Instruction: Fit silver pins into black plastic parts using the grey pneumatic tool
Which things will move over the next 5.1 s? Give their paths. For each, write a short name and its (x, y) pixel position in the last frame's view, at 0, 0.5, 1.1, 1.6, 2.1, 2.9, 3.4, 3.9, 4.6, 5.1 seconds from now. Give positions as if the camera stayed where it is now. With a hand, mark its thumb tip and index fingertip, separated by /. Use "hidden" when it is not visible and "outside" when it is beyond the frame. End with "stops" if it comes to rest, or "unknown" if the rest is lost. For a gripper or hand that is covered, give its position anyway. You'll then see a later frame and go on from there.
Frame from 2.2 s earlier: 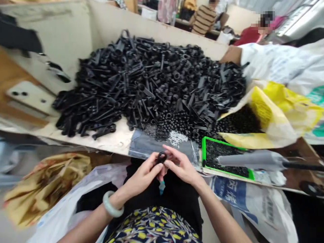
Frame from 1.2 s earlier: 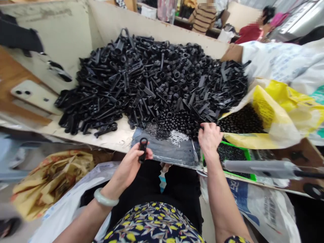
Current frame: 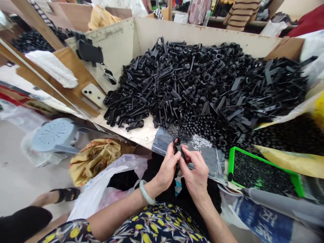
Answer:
black plastic ring-ended part: (178, 148) (179, 150) (181, 151) (186, 162) (184, 164) (180, 151) (187, 155) (187, 152) (193, 156) (181, 154)
left hand: (182, 152)/(181, 143) (183, 153)/(183, 147) (184, 152)/(186, 150) (190, 168)/(193, 170) (186, 173)/(190, 171) (159, 142)/(164, 137) (185, 154)/(187, 154) (187, 139)/(188, 139) (189, 135)/(191, 134) (185, 154)/(187, 152)
right hand: (183, 157)/(182, 148) (185, 160)/(183, 150) (183, 163)/(184, 152) (181, 166)/(178, 154) (181, 168)/(176, 156) (188, 156)/(188, 154) (188, 156)/(188, 155) (188, 155)/(188, 152) (191, 156)/(190, 149) (187, 143)/(190, 146)

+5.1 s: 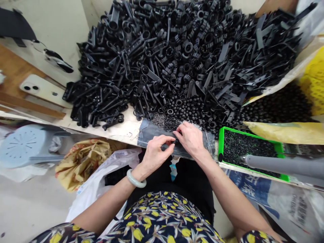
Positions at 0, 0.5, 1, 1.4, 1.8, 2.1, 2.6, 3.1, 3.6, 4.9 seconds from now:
grey pneumatic tool: (289, 166) (289, 166) (289, 166) (289, 166) (289, 166) (289, 166) (289, 166) (303, 199) hidden (187, 128)
black plastic ring-ended part: (168, 145) (174, 142) (178, 143) (177, 144) (177, 143) (176, 143) (174, 143) stops
left hand: (172, 145)/(175, 142) (178, 142)/(181, 140) stops
right hand: (175, 131)/(179, 134) (181, 132)/(181, 135) (185, 139)/(183, 141) (185, 139)/(183, 141) (184, 140)/(183, 141) (183, 139)/(182, 141) (196, 166)/(190, 160) (245, 170)/(258, 156) unknown

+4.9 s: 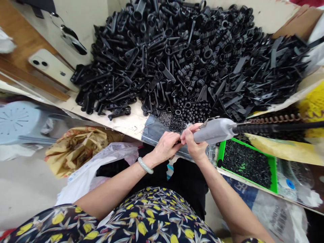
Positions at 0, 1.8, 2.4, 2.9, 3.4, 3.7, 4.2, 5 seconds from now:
grey pneumatic tool: (213, 131) (302, 209) stops
left hand: (183, 142)/(179, 146) (160, 133)/(159, 134) (161, 124)/(166, 122) (154, 132)/(165, 128) (150, 132)/(161, 127) (156, 134)/(163, 130) (154, 129)/(155, 130) (166, 128)/(167, 130)

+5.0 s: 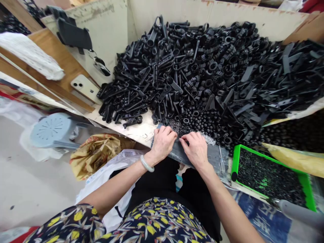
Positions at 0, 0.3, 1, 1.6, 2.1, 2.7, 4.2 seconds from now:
left hand: (175, 136)/(175, 138) (171, 140)/(171, 138) (180, 152)/(179, 143) (183, 152)/(181, 139) (182, 150)/(180, 139) (183, 151)/(179, 138) (133, 130)/(130, 128)
right hand: (181, 138)/(183, 141) (182, 138)/(182, 142) (183, 152)/(181, 152) (185, 156)/(180, 153) (184, 154)/(182, 151) (184, 155)/(182, 152) (188, 158)/(189, 155)

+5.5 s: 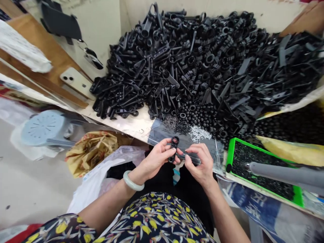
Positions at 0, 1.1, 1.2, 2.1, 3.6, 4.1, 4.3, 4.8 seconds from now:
black plastic ring-ended part: (173, 148) (175, 149) (174, 149) (173, 148) (174, 148) (173, 149) (174, 148) (178, 139)
left hand: (179, 149)/(177, 143) (182, 153)/(180, 150) (181, 153)/(180, 150) (180, 154)/(179, 150) (180, 158)/(179, 148) (179, 157)/(177, 148) (180, 149)/(177, 146) (182, 140)/(177, 140)
right hand: (188, 153)/(187, 151) (182, 153)/(178, 150) (183, 154)/(178, 151) (182, 154)/(178, 149) (184, 149)/(180, 153) (182, 158)/(173, 154) (201, 142)/(195, 137) (242, 112)/(239, 110)

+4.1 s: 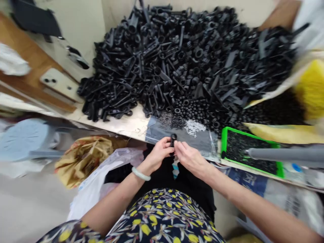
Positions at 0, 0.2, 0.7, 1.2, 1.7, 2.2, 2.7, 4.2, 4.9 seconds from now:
black plastic ring-ended part: (173, 143) (172, 142) (173, 134) (175, 137) (174, 136) (167, 136) (172, 138) (176, 140) (181, 138)
flat black plastic lever piece: hidden hidden hidden (225, 106) (190, 136) (186, 145) (180, 145) hidden hidden
left hand: (179, 150)/(175, 142) (179, 142)/(176, 140) (180, 134)/(175, 134) (173, 132)/(178, 131) (183, 138)/(178, 129) (173, 136)/(172, 133) (179, 139)/(177, 136) (180, 141)/(180, 135) (168, 140)/(171, 126)
right hand: (181, 152)/(172, 149) (198, 134)/(192, 130) (232, 102)/(229, 101) (219, 100)/(219, 101) (189, 137)/(189, 129) (188, 149)/(186, 144) (181, 149)/(181, 144) (171, 152)/(173, 155) (185, 143)/(181, 136)

